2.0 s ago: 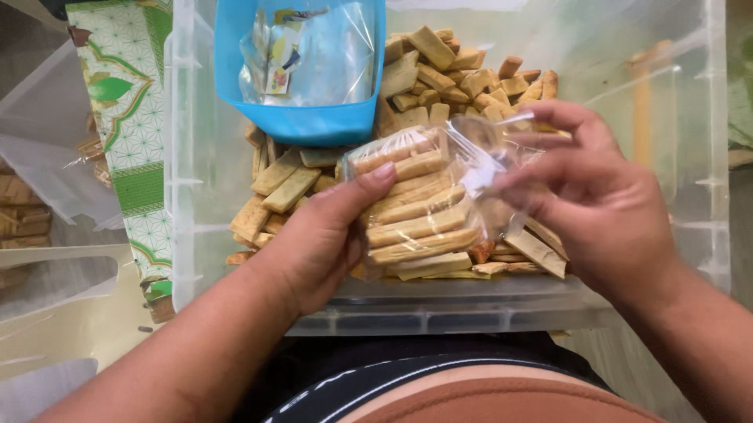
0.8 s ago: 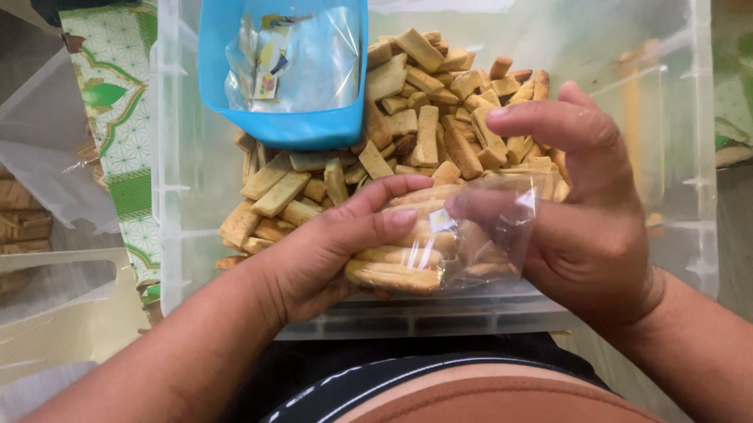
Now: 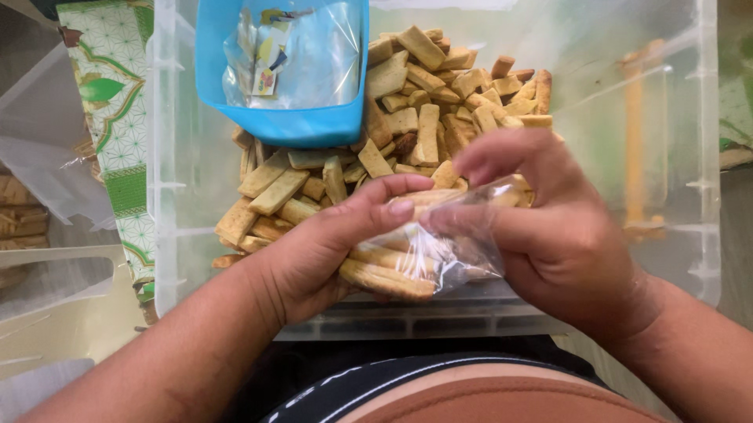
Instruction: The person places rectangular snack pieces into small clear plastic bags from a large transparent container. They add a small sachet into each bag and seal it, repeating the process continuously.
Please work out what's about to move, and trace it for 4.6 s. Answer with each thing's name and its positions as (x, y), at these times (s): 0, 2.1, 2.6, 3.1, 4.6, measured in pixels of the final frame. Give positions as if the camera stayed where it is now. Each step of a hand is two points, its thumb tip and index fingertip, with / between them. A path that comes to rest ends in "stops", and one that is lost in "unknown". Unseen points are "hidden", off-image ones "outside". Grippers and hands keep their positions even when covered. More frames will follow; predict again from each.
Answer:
small clear plastic bag: hidden hidden (461, 209) (474, 244) (433, 164)
left hand: (406, 203)/(430, 186) (360, 107)/(346, 96) (467, 237)/(469, 172) (447, 183)/(447, 171) (471, 145)/(482, 158)

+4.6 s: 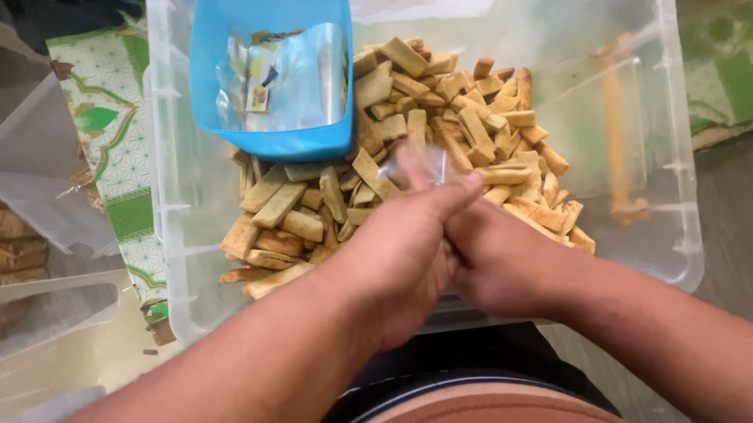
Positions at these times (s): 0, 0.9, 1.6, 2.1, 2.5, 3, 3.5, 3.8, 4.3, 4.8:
small clear plastic bag: (421, 170) (362, 233) (373, 235) (376, 229) (376, 230) (369, 231) stops
stack of rectangular snack pieces: hidden hidden hidden hidden hidden hidden (515, 193) (487, 198) stops
left hand: (457, 151)/(468, 163) (366, 213)/(394, 193) (374, 220)/(401, 196) (377, 218)/(403, 189) (373, 219)/(401, 189) (362, 208)/(388, 184) (359, 205)/(386, 184) (361, 207)/(389, 185) stops
right hand: (449, 262)/(399, 175) (455, 118)/(473, 48) (409, 113)/(414, 29) (404, 141)/(407, 46) (444, 148)/(422, 77) (532, 223)/(555, 215) (527, 209)/(540, 203) (503, 224)/(484, 190) (499, 211)/(507, 203) (498, 199)/(482, 183)

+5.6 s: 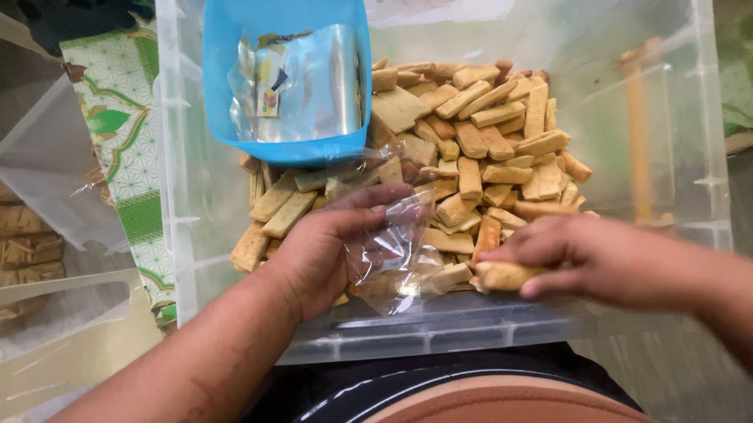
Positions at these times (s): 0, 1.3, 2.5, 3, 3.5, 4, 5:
small clear plastic bag: (385, 235) (380, 239) (375, 235) (375, 235) (376, 238) (380, 247) (388, 206)
stack of rectangular snack pieces: (506, 276) (546, 201) (540, 241) (557, 275) (505, 101) (497, 115) (528, 291)
left hand: (379, 212)/(407, 191) (377, 217)/(405, 194) (370, 214)/(396, 190) (370, 214)/(398, 189) (372, 218)/(401, 194) (375, 228)/(404, 204) (351, 163)/(397, 164)
right hand: (520, 280)/(507, 270) (547, 210)/(540, 191) (540, 275)/(510, 243) (575, 269)/(544, 249) (496, 117)/(496, 121) (488, 137)/(484, 142) (546, 290)/(508, 250)

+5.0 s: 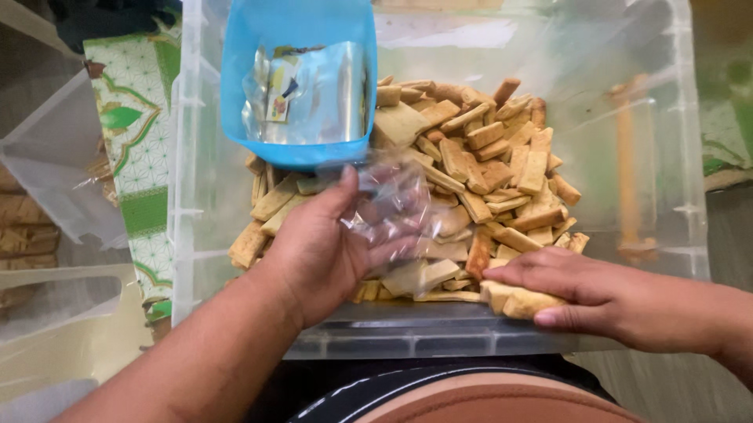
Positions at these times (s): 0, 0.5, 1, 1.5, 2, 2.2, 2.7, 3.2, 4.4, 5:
small clear plastic bag: (386, 211) (419, 183) (416, 178) (412, 182) (417, 183) (400, 181) (393, 179) (394, 190) (480, 227) (453, 236)
stack of rectangular snack pieces: (518, 301) (507, 203) (442, 182) (452, 211) (446, 189) (437, 205) (412, 189) (408, 203) (434, 244) (414, 258)
left hand: (352, 168)/(396, 171) (409, 156)/(432, 161) (434, 182)/(448, 174) (425, 174)/(449, 181) (437, 185)/(444, 185) (409, 172)/(428, 177) (418, 173)/(425, 173) (390, 152)/(406, 157) (414, 192)/(449, 201) (407, 202)/(436, 210)
right hand: (535, 300)/(499, 260) (497, 235)/(483, 165) (456, 221)/(446, 160) (434, 239)/(445, 161) (448, 219)/(456, 155) (428, 243)/(441, 166) (426, 239)/(423, 151) (422, 252)/(415, 158) (505, 285)/(463, 193) (451, 246)/(430, 215)

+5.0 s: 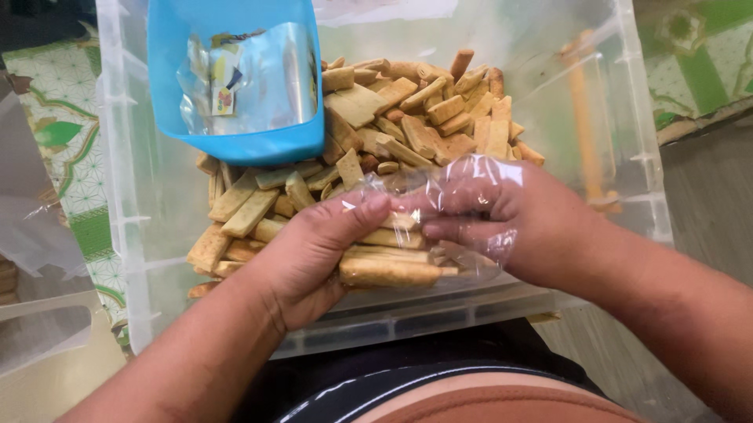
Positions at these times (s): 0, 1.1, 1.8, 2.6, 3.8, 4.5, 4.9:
small clear plastic bag: (429, 226) (398, 216) (416, 214) (408, 224) (414, 209) (424, 224) (424, 225)
stack of rectangular snack pieces: (392, 251) (360, 245) (385, 240) (380, 252) (387, 244) (397, 253) (400, 254)
rectangular snack piece: hidden hidden (464, 169) (370, 200) (374, 192) (393, 203) (399, 204)
split rectangular snack piece: hidden hidden hidden hidden (438, 158) (381, 186) (375, 187)
left hand: (381, 194)/(412, 201) (342, 190)/(369, 182) (358, 184)/(387, 183) (369, 195)/(393, 197) (340, 182)/(380, 180) (373, 190)/(404, 189) (377, 193)/(409, 193)
right hand: (428, 237)/(405, 207) (476, 136)/(452, 105) (489, 186)/(489, 162) (462, 195)/(443, 189) (472, 162)/(472, 136) (435, 196)/(418, 174) (438, 197)/(423, 181)

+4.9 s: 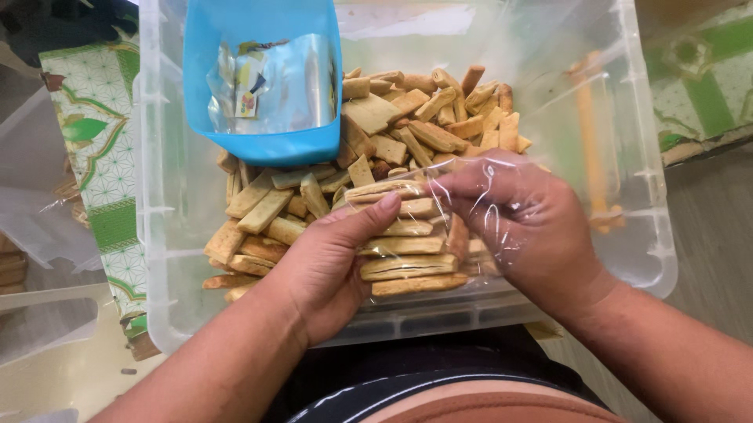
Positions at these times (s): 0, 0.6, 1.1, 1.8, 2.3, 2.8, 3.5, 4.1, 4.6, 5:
small clear plastic bag: (433, 229) (428, 226) (421, 234) (410, 229) (400, 231) (395, 224) (402, 228) (398, 226) (390, 217) (401, 227)
stack of rectangular snack pieces: (408, 257) (405, 261) (407, 268) (398, 257) (396, 257) (381, 253) (377, 260) (376, 258) (376, 250) (383, 263)
rectangular snack piece: (408, 208) (388, 209) (389, 210) (370, 203) (367, 204) (360, 198) (355, 204) (354, 202) (351, 196) (361, 206)
split rectangular snack piece: (386, 190) (377, 194) (382, 193) (365, 189) (359, 192) (351, 185) (347, 190) (347, 190) (343, 185) (353, 193)
golden rectangular snack piece: hidden hidden hidden hidden hidden hidden hidden (483, 166) (525, 141) (429, 204)
left hand: (389, 196)/(418, 198) (395, 203)/(417, 199) (404, 206)/(428, 206) (388, 196)/(409, 197) (380, 199)/(401, 201) (373, 195)/(387, 192) (365, 199)/(372, 195) (365, 198)/(376, 195) (357, 193)/(372, 191) (368, 200)/(380, 197)
right hand: (448, 202)/(433, 186) (433, 212)/(425, 189) (427, 213)/(434, 186) (423, 227)/(404, 221) (442, 238)/(380, 215) (491, 184)/(463, 170) (454, 146)/(444, 134) (484, 173)/(472, 154) (513, 154)/(514, 134) (447, 213)/(441, 193)

